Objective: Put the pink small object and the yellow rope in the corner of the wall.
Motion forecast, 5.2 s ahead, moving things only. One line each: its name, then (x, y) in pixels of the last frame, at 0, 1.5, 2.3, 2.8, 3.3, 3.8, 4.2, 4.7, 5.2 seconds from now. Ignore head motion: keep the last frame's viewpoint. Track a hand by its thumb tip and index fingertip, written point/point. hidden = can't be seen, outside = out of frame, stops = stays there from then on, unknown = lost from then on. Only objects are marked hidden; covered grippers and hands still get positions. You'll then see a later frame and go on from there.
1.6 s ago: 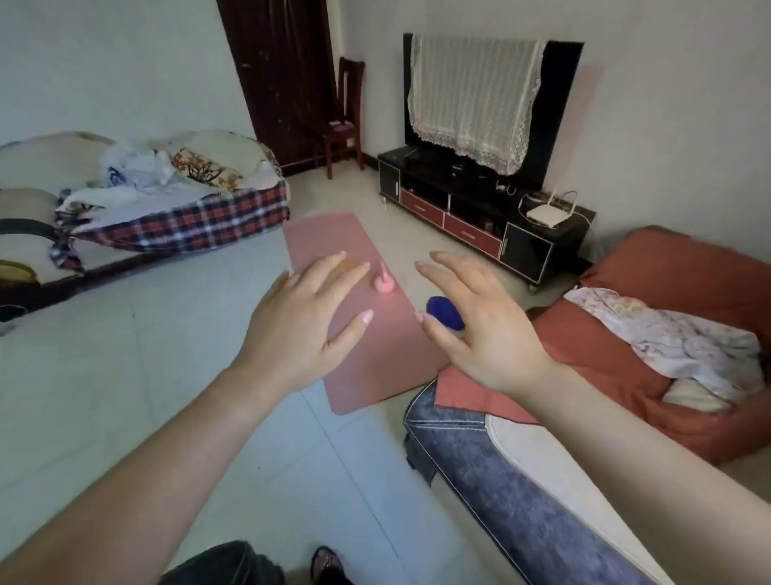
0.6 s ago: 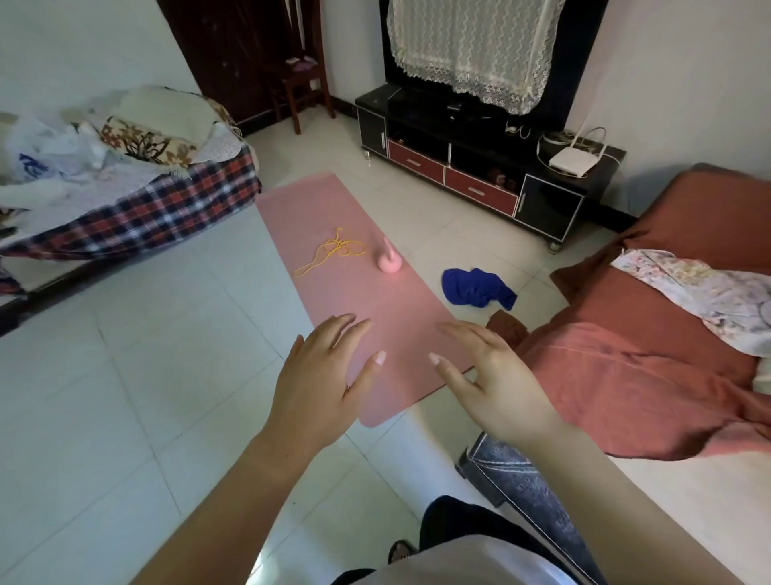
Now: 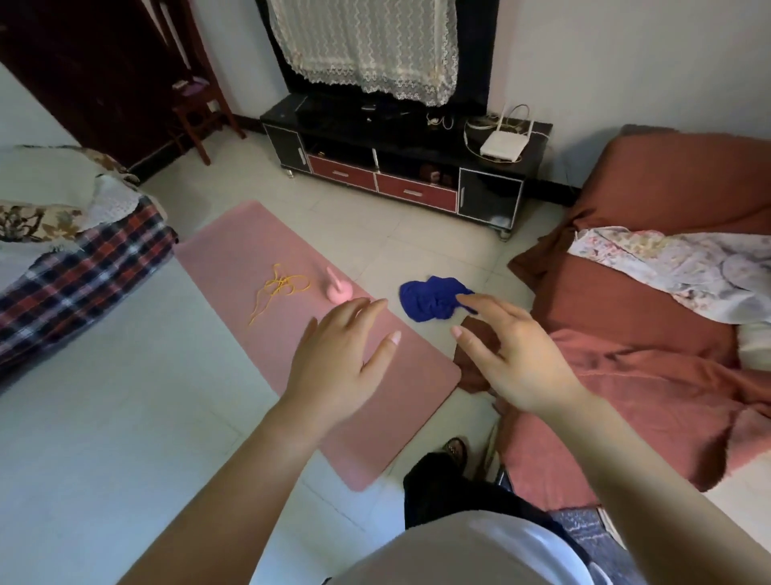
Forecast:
left hand: (394, 334)/(383, 304) (507, 44)/(504, 38) (467, 13)/(453, 25) (414, 23)/(401, 36) (311, 36)/(299, 49) (269, 75)/(258, 93) (283, 153)/(272, 163) (312, 252)/(303, 257) (329, 273)/(324, 282)
right hand: (454, 329)/(458, 299) (524, 45)/(530, 48) (481, 5)/(474, 4) (426, 11)/(413, 16) (320, 31)/(308, 34) (275, 72)/(263, 78) (282, 146)/(271, 153) (309, 242)/(300, 247) (328, 270)/(321, 276)

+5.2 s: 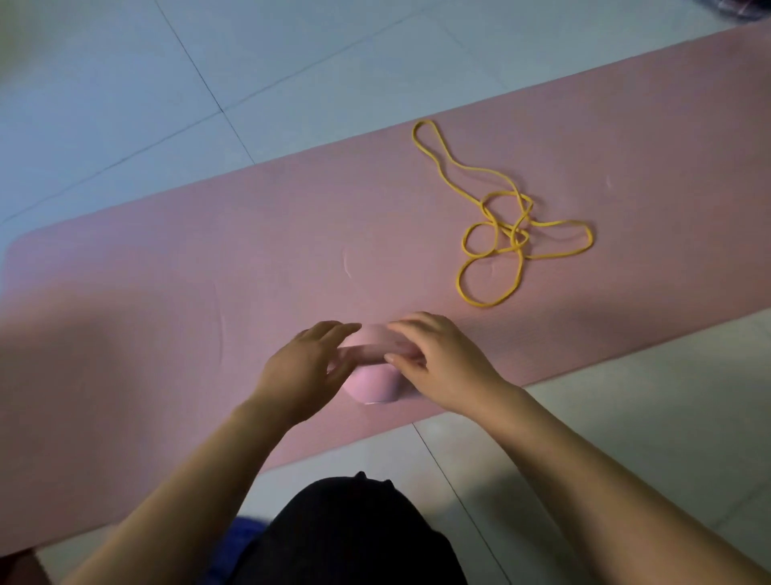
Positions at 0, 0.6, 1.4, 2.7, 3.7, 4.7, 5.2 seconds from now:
small pink kettlebell: (373, 369) (374, 371) (396, 367) hidden hidden hidden hidden
left hand: (359, 351)/(360, 325) (361, 364)/(363, 344) (389, 352)/(387, 329) unknown
right hand: (389, 354)/(390, 323) (386, 360)/(383, 337) (418, 352)/(406, 325) unknown

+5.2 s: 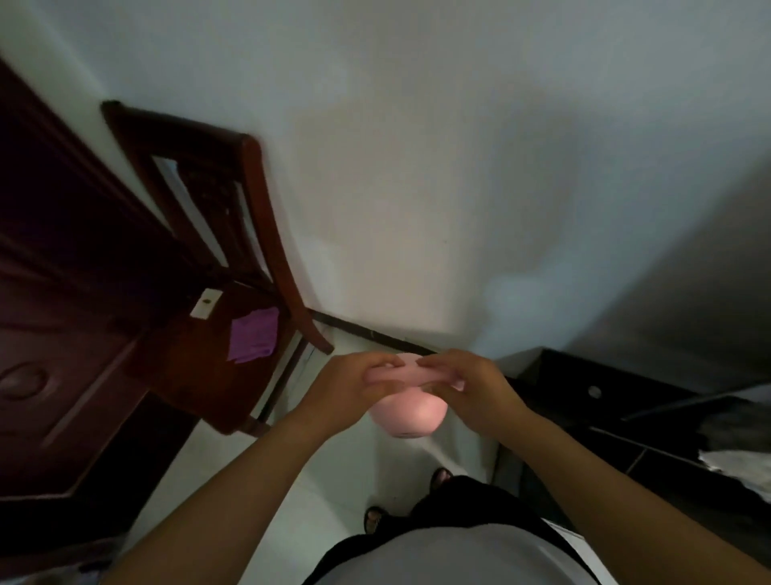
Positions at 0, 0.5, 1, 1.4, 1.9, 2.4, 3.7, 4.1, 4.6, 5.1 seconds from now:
small pink kettlebell: (408, 398) (419, 353) (388, 356) (406, 387) (417, 389) (414, 388) (419, 387) (419, 387) hidden hidden
left hand: (404, 386)/(403, 366) (409, 346)/(418, 330) (383, 349)/(395, 342) (402, 382)/(410, 373) (413, 382)/(421, 379) (414, 382)/(420, 379) (457, 472)/(477, 469) (476, 542)/(497, 539) outside outside
right hand: (425, 387)/(418, 363) (428, 350)/(430, 330) (395, 358)/(402, 346) (412, 388)/(417, 379) (424, 390)/(427, 381) (421, 389)/(425, 380) (459, 492)/(477, 495) (482, 556)/(498, 556) outside outside

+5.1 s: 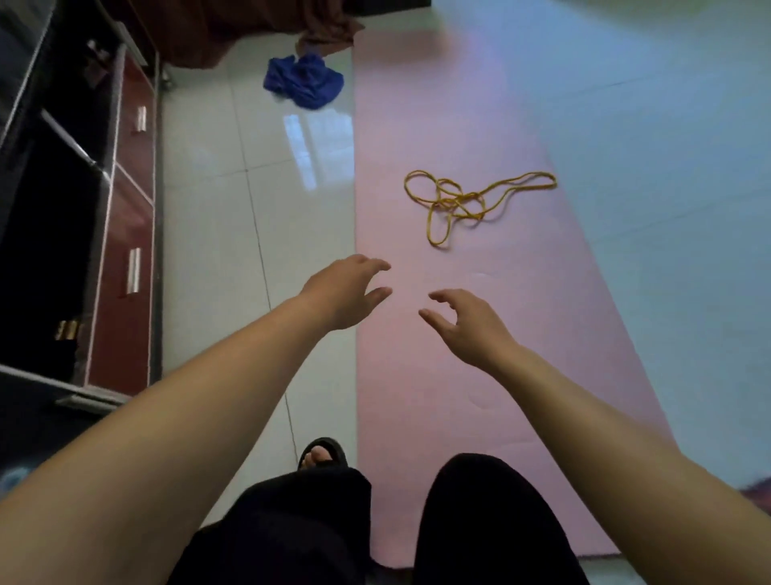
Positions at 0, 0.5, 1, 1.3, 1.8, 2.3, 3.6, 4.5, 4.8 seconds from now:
yellow rope: (455, 203) (455, 203) (455, 203) (455, 203) (455, 203) (455, 203) (464, 228) (416, 341) (364, 413)
left hand: (390, 285)/(388, 259) (388, 274)/(391, 259) (414, 249)/(415, 233) (420, 247)/(417, 228) (420, 247)/(417, 233) (419, 248)/(416, 232) (421, 248)/(417, 233) (352, 342)/(349, 324) (301, 409)/(296, 379)
right hand: (421, 310)/(431, 293) (422, 288)/(435, 282) (429, 278)/(445, 263) (432, 285)/(446, 268) (446, 225)/(465, 213) (431, 218)/(448, 191) (458, 236)/(462, 225) (411, 354)/(406, 336) (364, 425)/(351, 406)

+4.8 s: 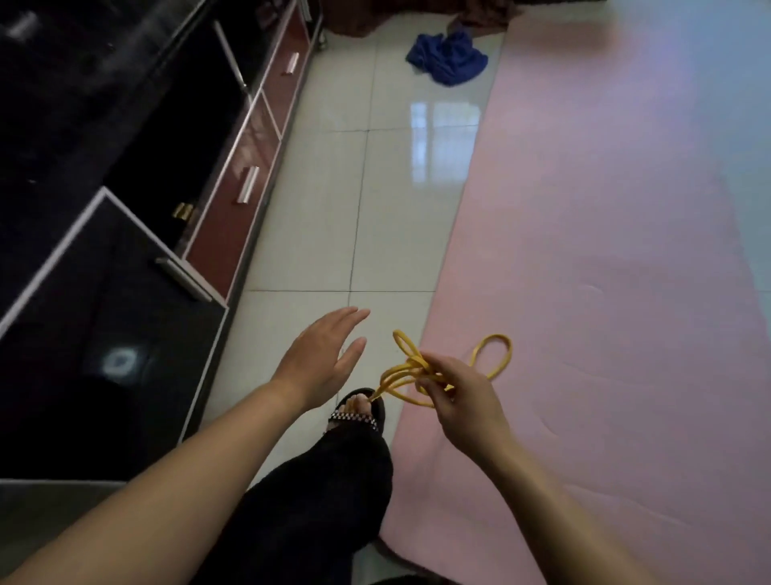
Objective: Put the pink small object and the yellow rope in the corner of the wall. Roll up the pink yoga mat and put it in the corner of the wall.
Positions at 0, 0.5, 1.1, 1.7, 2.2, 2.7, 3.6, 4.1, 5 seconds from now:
yellow rope: (424, 372) (238, 455) outside outside outside outside hidden hidden hidden
left hand: (364, 336)/(367, 308) (151, 502)/(170, 453) outside outside outside outside (341, 425)/(351, 383) (465, 369)/(475, 344) (501, 522)/(512, 493)
right hand: (422, 379)/(414, 355) (236, 462)/(215, 446) outside outside outside outside (389, 449)/(392, 410) (481, 382)/(487, 360) (527, 568)/(537, 540)

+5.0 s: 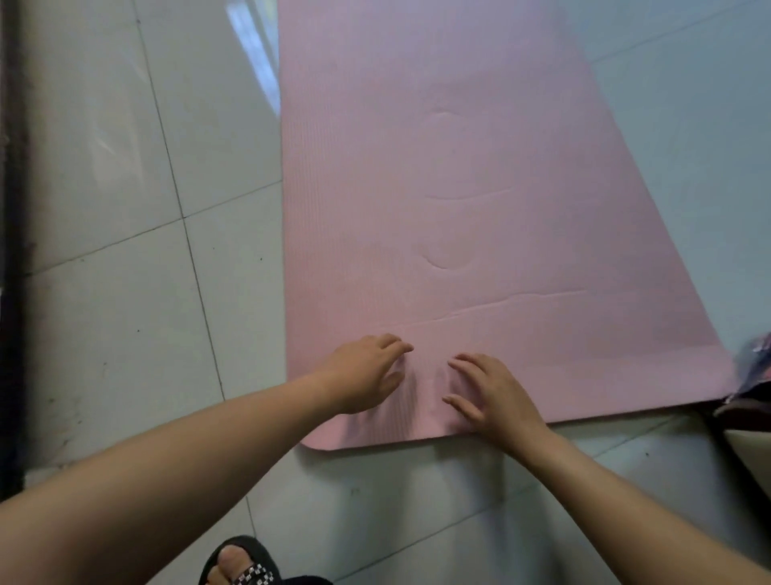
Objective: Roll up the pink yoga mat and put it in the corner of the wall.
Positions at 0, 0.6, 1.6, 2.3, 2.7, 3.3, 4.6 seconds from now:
pink yoga mat: (452, 169) (452, 169) (410, 96) (455, 76) (460, 108) (449, 101) (421, 90)
left hand: (408, 368)/(414, 338) (429, 380)/(436, 351) (406, 257)/(405, 249) (417, 176)/(415, 177) (453, 247)/(446, 217) (447, 226)/(442, 215) (424, 227)/(427, 202)
right hand: (445, 396)/(452, 369) (459, 456)/(454, 406) (465, 282)/(468, 256) (491, 269)/(494, 193) (482, 254)/(473, 211) (498, 240)/(497, 215) (457, 232)/(456, 207)

